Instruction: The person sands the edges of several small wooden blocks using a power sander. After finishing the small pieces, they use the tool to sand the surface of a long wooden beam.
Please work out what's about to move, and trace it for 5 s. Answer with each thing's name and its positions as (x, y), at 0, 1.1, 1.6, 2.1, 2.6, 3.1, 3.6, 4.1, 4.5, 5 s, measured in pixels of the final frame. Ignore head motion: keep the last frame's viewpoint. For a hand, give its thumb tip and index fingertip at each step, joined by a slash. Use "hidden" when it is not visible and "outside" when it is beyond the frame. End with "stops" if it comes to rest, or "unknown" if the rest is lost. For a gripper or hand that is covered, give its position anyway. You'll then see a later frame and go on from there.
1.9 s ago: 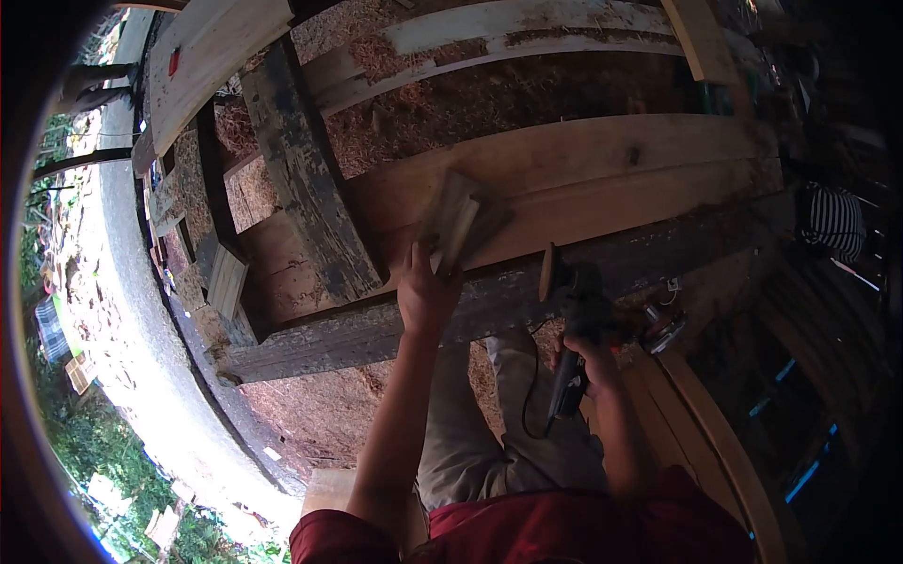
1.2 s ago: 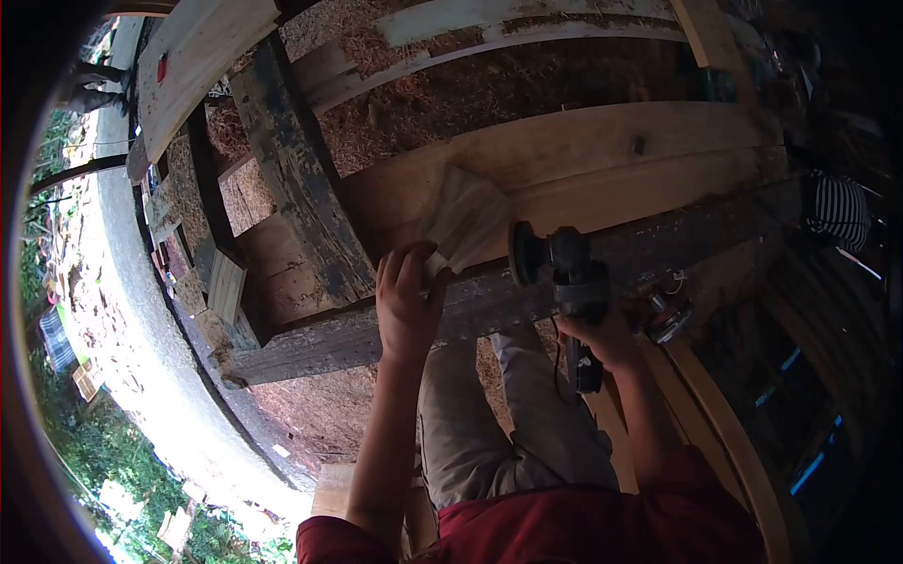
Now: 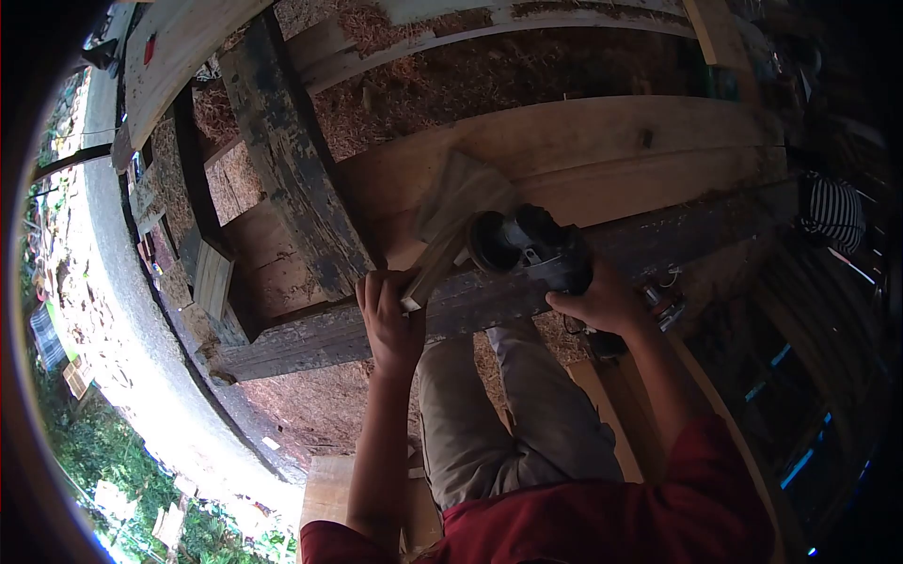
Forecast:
black handheld power sander: (543, 254) (402, 243) (372, 239) (389, 269) (367, 218) (372, 229) (391, 258) (394, 242) (411, 254) (464, 237)
small wooden block: (437, 265) (328, 253) (316, 263) stops
left hand: (421, 291)/(413, 273) (344, 292)/(287, 267) (335, 298)/(285, 273) (335, 297)/(288, 272) (335, 296)/(289, 271) (336, 298)/(288, 270) (336, 297)/(287, 271) (338, 298)/(290, 272) (340, 299)/(287, 273) (361, 306)/(310, 299)
right hand: (551, 301)/(557, 263) (427, 288)/(429, 244) (390, 280)/(392, 239) (408, 311)/(408, 271) (382, 265)/(386, 220) (387, 275)/(390, 235) (405, 300)/(408, 265) (409, 287)/(414, 248) (431, 297)/(435, 258) (477, 288)/(488, 249)

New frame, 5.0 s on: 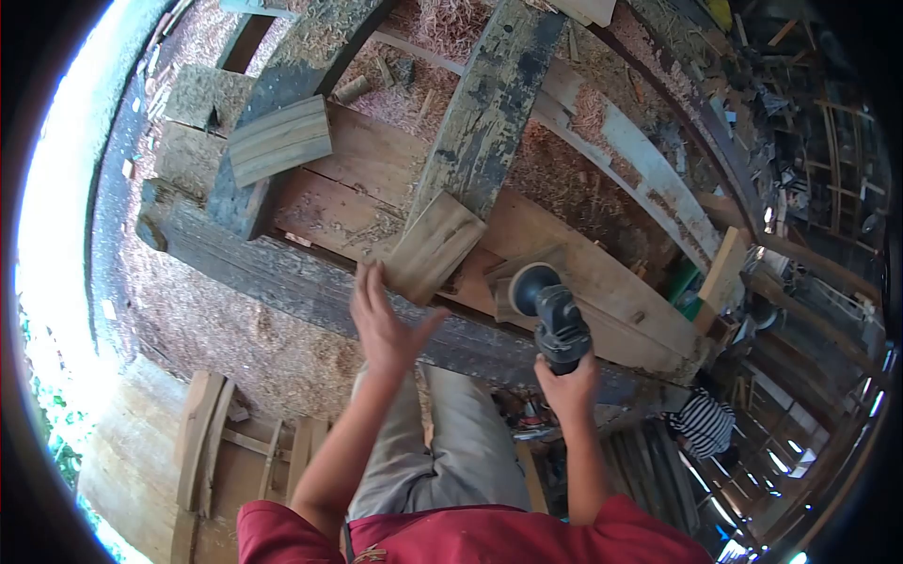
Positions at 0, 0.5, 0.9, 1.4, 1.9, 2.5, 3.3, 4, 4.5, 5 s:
black handheld power sander: (555, 319) (559, 335) (558, 327) (509, 296) (501, 281) (471, 290) (468, 293) (463, 293) (458, 295) (479, 284)
left hand: (434, 308)/(392, 266) (406, 294)/(419, 221) (424, 320)/(392, 263) (429, 301)/(383, 256) (425, 307)/(386, 260) stops
right hand: (541, 357)/(565, 337) (543, 373)/(565, 355) (542, 365)/(565, 347) (506, 338)/(527, 315) (499, 322)/(522, 297) (479, 329)/(501, 299) (476, 331)/(498, 302) (469, 332)/(491, 308) (467, 331)/(491, 304) (491, 321)/(510, 295)

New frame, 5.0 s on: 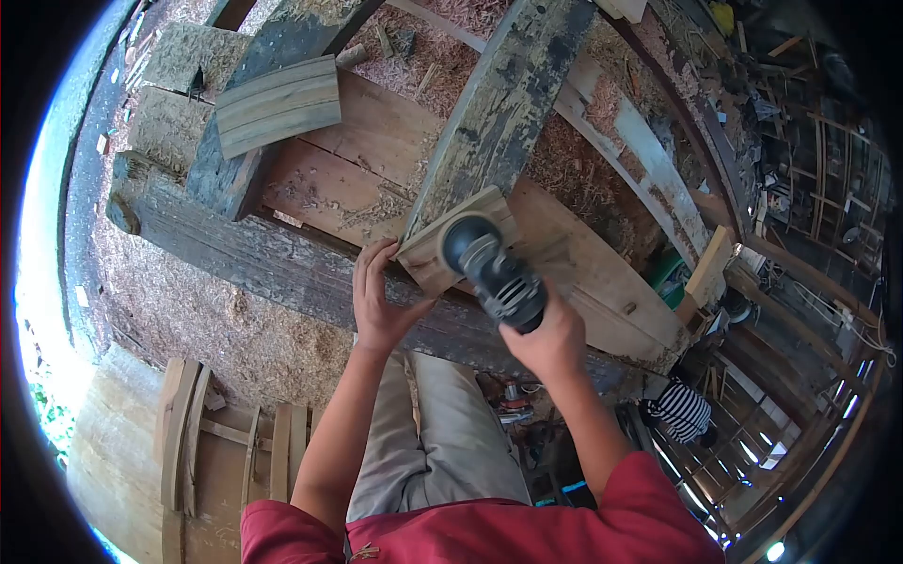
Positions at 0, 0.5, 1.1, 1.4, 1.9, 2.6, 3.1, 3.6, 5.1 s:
black handheld power sander: (495, 275) (603, 300) (572, 314) (566, 304) (565, 298) (561, 306) (558, 305) (563, 290) (556, 344)
small wooden block: (456, 241) (481, 243) (511, 244) (509, 247) (506, 249) (505, 249) (504, 252) hidden (491, 247)
left hand: (428, 296)/(398, 246) (441, 283)/(423, 194) (521, 212)/(522, 160) (519, 196)/(518, 140) (512, 191)/(512, 137) (516, 193)/(509, 136) (521, 200)/(512, 139) unknown
right hand: (507, 314)/(528, 288) (583, 322)/(587, 308) (567, 331)/(553, 319) (558, 323)/(545, 310) (560, 314)/(547, 303) (555, 320)/(543, 310) (550, 318)/(540, 309) (556, 304)/(545, 295) (547, 361)/(541, 352)

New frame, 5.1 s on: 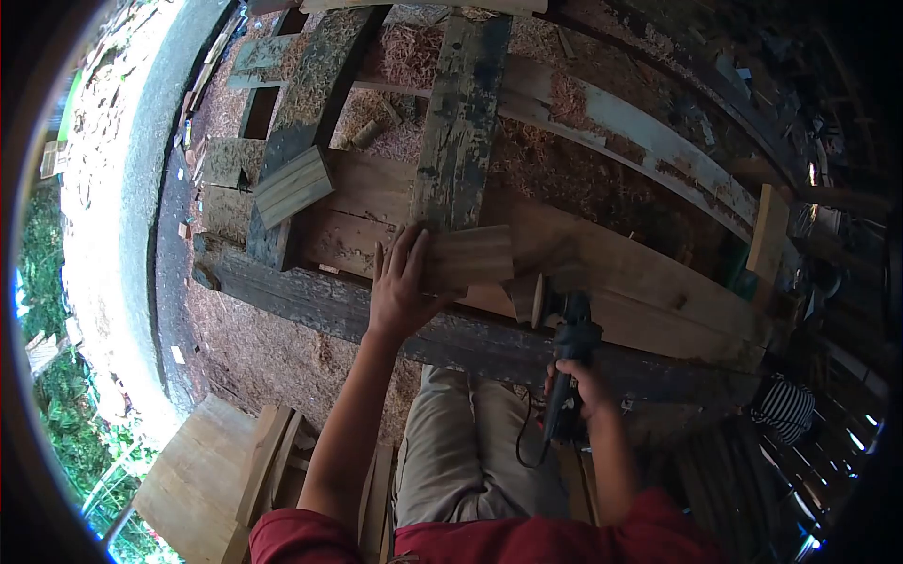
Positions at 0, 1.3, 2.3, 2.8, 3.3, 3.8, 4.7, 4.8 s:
black handheld power sander: (570, 345) (543, 275) (480, 261) (493, 251) (500, 249) (492, 247) (450, 272) (444, 268)
small wooden block: (463, 258) (437, 232) (422, 236) stops
left hand: (452, 289)/(427, 234) (452, 279)/(387, 232) (426, 291)/(393, 240) stops
right hand: (560, 364)/(558, 357) (529, 318)/(551, 296) (481, 306)/(501, 271) (488, 299)/(511, 267) (498, 294)/(519, 262) (493, 292)/(514, 262) (454, 312)/(472, 282) (446, 311)/(464, 281)

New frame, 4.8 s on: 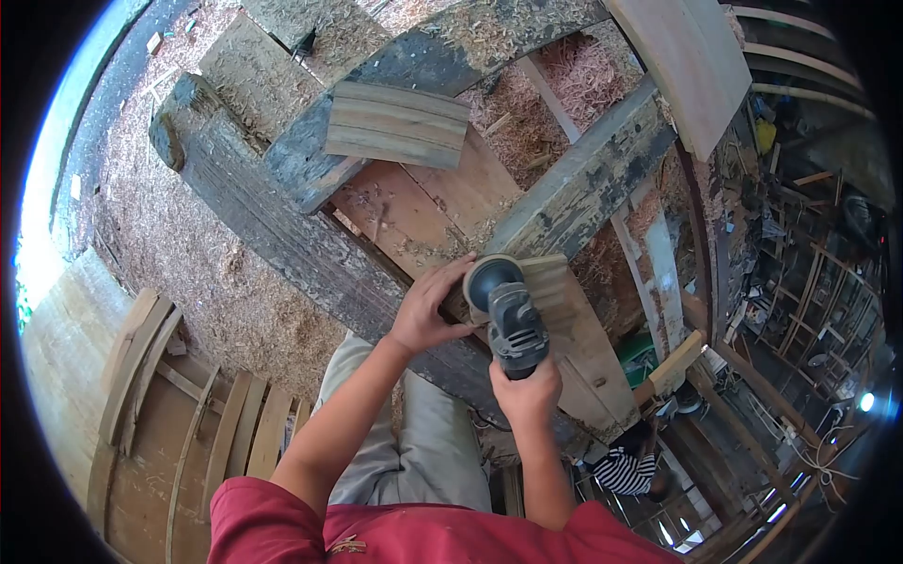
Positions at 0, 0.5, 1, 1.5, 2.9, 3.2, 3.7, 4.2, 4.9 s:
black handheld power sander: (509, 317) (515, 324) (513, 342) (536, 340) (562, 422) (555, 436) (555, 424) (536, 405) (539, 403)
small wooden block: (522, 286) (523, 287) (521, 289) (517, 289) (573, 363) (558, 349) (559, 336) stops
small striped wooden block: (397, 125) (397, 125) (397, 125) (397, 125) (397, 125) (397, 125) (397, 125) (404, 127) (508, 294)
left hand: (474, 324)/(472, 263) (471, 326)/(472, 264) (470, 326)/(473, 265) (472, 326)/(473, 264) (541, 379)/(567, 364) (527, 367)/(546, 355) (481, 370)/(489, 353) (395, 180)/(400, 106) (491, 318)/(514, 264)
right hand: (496, 359)/(525, 340) (503, 364)/(531, 348) (508, 379)/(532, 360) (525, 375)/(551, 358) (542, 434)/(546, 430) (534, 448)/(543, 444) (529, 446)/(535, 436) (515, 437)/(510, 410) (522, 427)/(524, 398)

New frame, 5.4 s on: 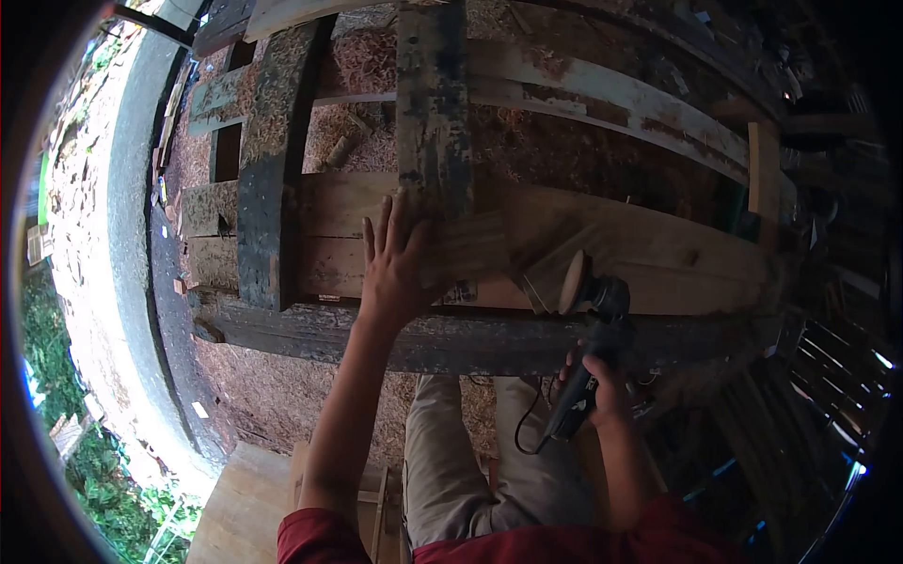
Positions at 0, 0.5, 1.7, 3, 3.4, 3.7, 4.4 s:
black handheld power sander: (594, 343) (584, 311) (556, 298) (557, 307) (557, 303) (557, 300) (556, 294)
small striped wooden block: (454, 248) (480, 241) (474, 268) stops
left hand: (446, 280)/(429, 219) (456, 186)/(417, 157) (449, 188)/(415, 153) (446, 197)/(413, 154) stops
right hand: (584, 361)/(578, 344) (570, 333)/(568, 321) (547, 319)/(549, 317) (548, 331)/(550, 330) (549, 328)/(551, 329) unknown

